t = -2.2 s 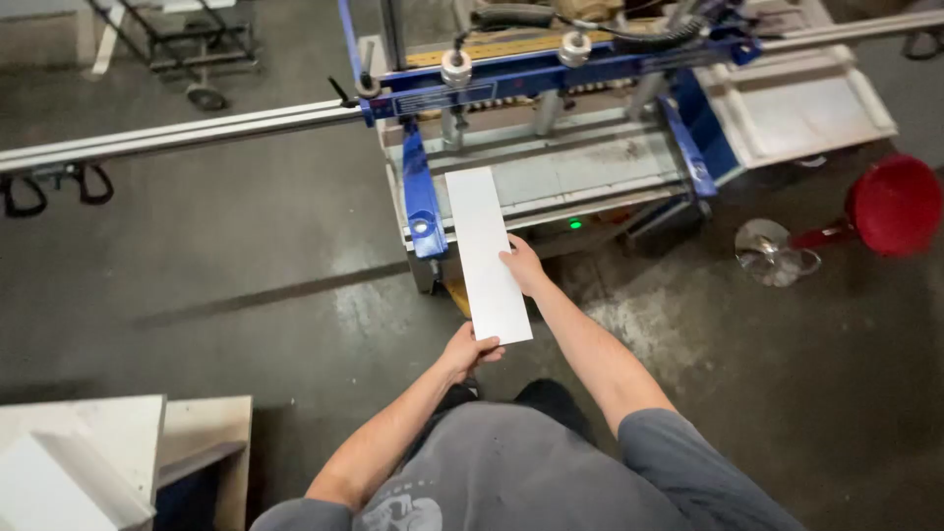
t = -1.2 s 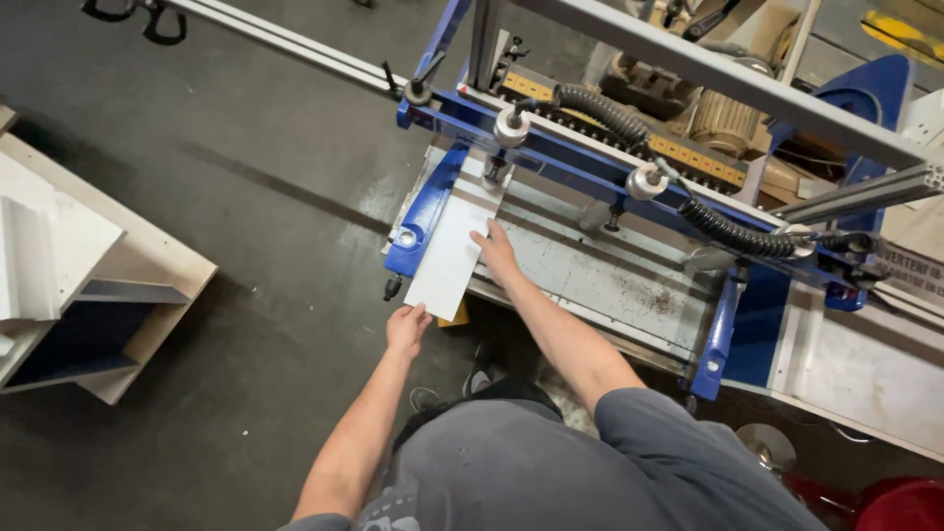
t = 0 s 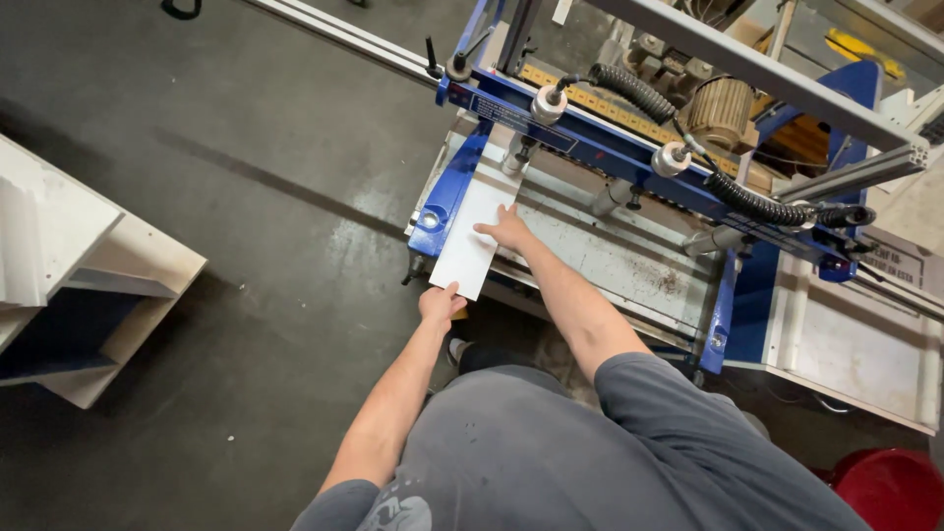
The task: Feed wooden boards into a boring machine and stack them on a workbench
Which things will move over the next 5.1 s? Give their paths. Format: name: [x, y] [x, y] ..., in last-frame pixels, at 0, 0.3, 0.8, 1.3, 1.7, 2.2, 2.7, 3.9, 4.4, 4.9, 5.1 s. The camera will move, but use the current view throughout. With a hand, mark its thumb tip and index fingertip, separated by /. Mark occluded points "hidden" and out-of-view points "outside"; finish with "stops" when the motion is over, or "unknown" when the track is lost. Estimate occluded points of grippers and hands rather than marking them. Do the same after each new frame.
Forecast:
long white board: [478, 215] [477, 215] [476, 216] [476, 215] [476, 215] [481, 216] [474, 257] [476, 294] [484, 254] [489, 219] [488, 214]
left hand: [456, 281]/[451, 287] [456, 281]/[452, 287] [455, 280]/[451, 286] [454, 281]/[449, 287] [456, 282]/[452, 288] [457, 284]/[450, 288] [445, 312]/[431, 296] [450, 364]/[439, 355] [459, 315]/[444, 310] [463, 276]/[457, 287] [466, 267]/[457, 281]
right hand: [471, 226]/[502, 206] [471, 227]/[501, 205] [471, 229]/[500, 205] [471, 229]/[499, 206] [471, 230]/[500, 206] [475, 231]/[501, 208] [497, 301]/[488, 262] [488, 278]/[490, 272] [500, 249]/[515, 238] [492, 213]/[517, 203] [485, 210]/[512, 201]

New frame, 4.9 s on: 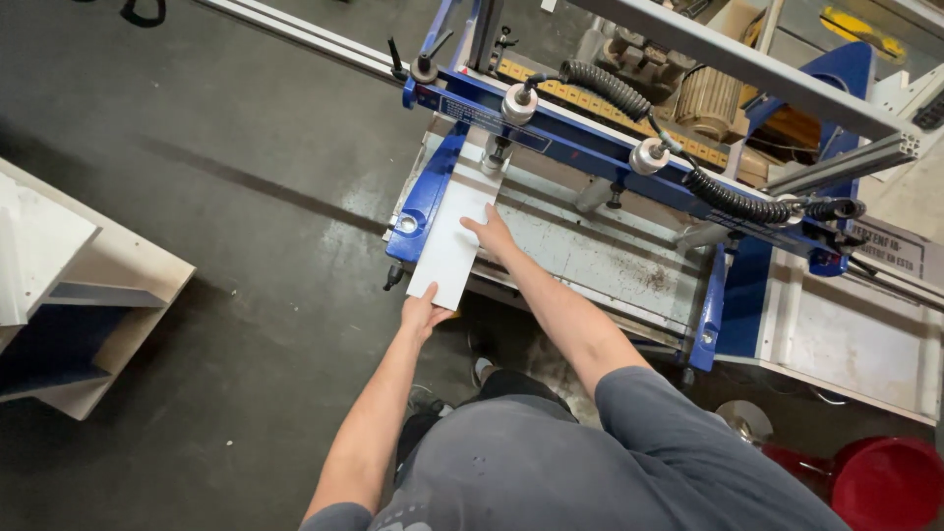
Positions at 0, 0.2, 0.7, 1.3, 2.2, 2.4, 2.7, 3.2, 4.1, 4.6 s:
long white board: [459, 221] [457, 216] [456, 215] [454, 214] [453, 214] [451, 215] [453, 215] [459, 216] [402, 378] outside
left hand: [435, 280]/[431, 291] [436, 272]/[430, 284] [436, 271]/[431, 284] [435, 271]/[431, 285] [434, 271]/[430, 286] [434, 271]/[430, 285] [435, 271]/[431, 285] [438, 269]/[431, 282] [388, 479]/[371, 477] outside
right hand: [459, 216]/[488, 204] [451, 213]/[482, 201] [441, 223]/[480, 200] [441, 222]/[480, 199] [440, 224]/[479, 200] [439, 224]/[478, 201] [441, 223]/[480, 200] [446, 224]/[482, 198] [407, 427]/[405, 395] outside

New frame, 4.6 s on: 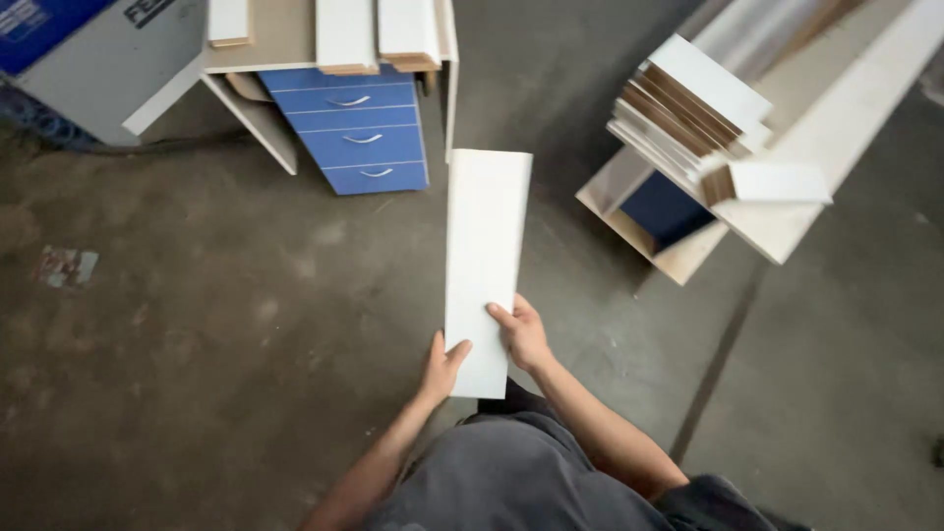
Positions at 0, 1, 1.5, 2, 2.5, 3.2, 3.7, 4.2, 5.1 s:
long white board: [485, 271] outside outside outside hidden hidden hidden hidden hidden
long white board: hidden [659, 55] [659, 55] [659, 55] [659, 55] [694, 92] [710, 84] [867, 133] [756, 526]
left hand: [477, 337]/[447, 329] [341, 20]/[323, 18] [335, 0]/outside outside [578, 3]/[575, 5] [672, 44]/[654, 45] [690, 26]/[674, 24] [846, 30]/[868, 33] [705, 452]/[708, 457]
right hand: [485, 304]/[490, 296] [349, 48]/[355, 58] [338, 26]/[343, 50] [368, 69]/[381, 84] [634, 160]/[629, 170] [771, 115]/[769, 126] [789, 94]/[785, 115] [921, 209]/[921, 210] [748, 530]/outside

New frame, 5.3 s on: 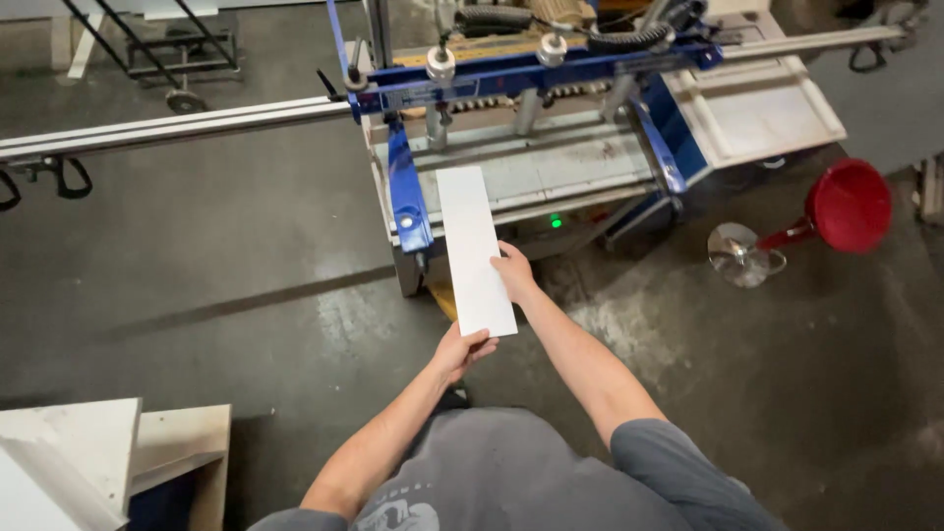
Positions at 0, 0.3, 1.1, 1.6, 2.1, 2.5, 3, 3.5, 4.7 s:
long white board: [476, 252] [467, 223] [457, 188] [453, 188] [453, 187] [452, 185] [454, 185] [452, 187] [466, 209]
left hand: [489, 330]/[475, 314] [488, 293]/[473, 285] [469, 246]/[468, 257] [466, 246]/[464, 258] [467, 246]/[464, 258] [467, 245]/[464, 258] [467, 245]/[465, 257] [467, 245]/[464, 258] [479, 262]/[458, 264]
right hand: [488, 258]/[495, 242] [483, 224]/[489, 212] [475, 179]/[477, 165] [464, 200]/[468, 173] [465, 200]/[469, 173] [466, 201]/[467, 173] [468, 199]/[470, 172] [467, 202]/[467, 173] [507, 223]/[483, 202]

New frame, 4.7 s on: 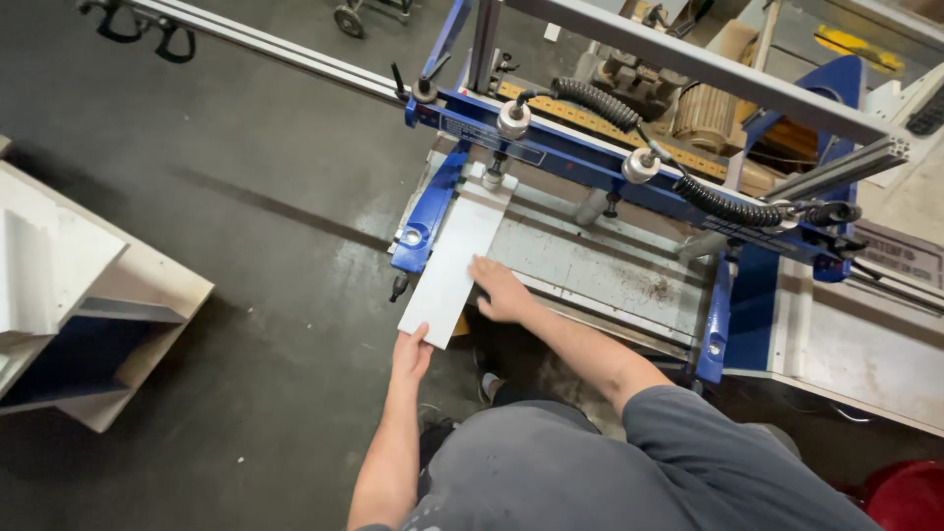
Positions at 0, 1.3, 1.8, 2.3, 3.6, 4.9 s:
long white board: [457, 260] [464, 282] [471, 230] [472, 221] stops
left hand: [430, 318]/[416, 305] [433, 354]/[422, 344] [441, 292]/[432, 294] [446, 277]/[440, 289] stops
right hand: [479, 300]/[467, 267] [480, 269]/[499, 264] [480, 223]/[501, 214] [465, 224]/[493, 207] [457, 228]/[488, 206] [459, 229]/[490, 205]

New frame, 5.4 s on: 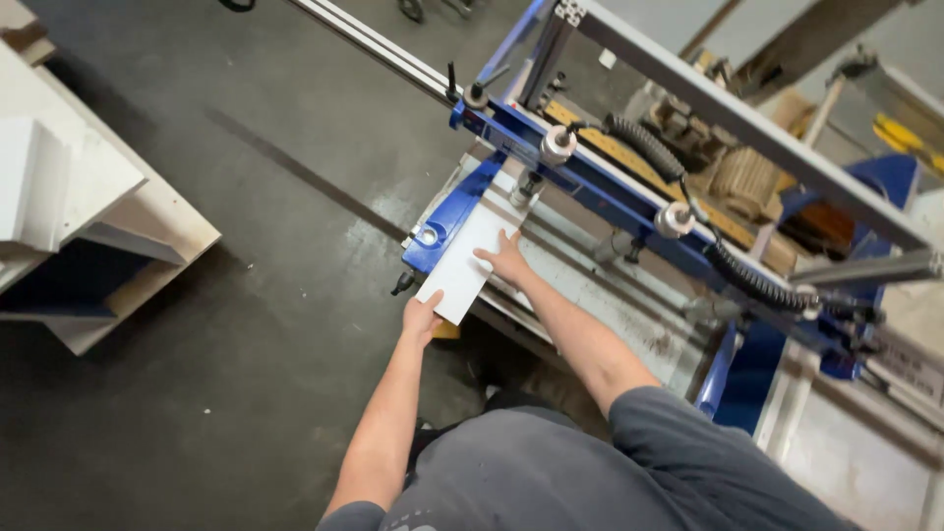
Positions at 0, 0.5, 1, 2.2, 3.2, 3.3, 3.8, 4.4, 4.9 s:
long white board: [475, 245] [453, 314] outside outside outside hidden hidden hidden hidden
left hand: [446, 287]/[432, 294] [404, 373]/[390, 367] outside outside unknown
right hand: [469, 251]/[501, 231] [450, 345]/[449, 336] outside outside outside/[11, 503] outside/[16, 435] outside outside outside

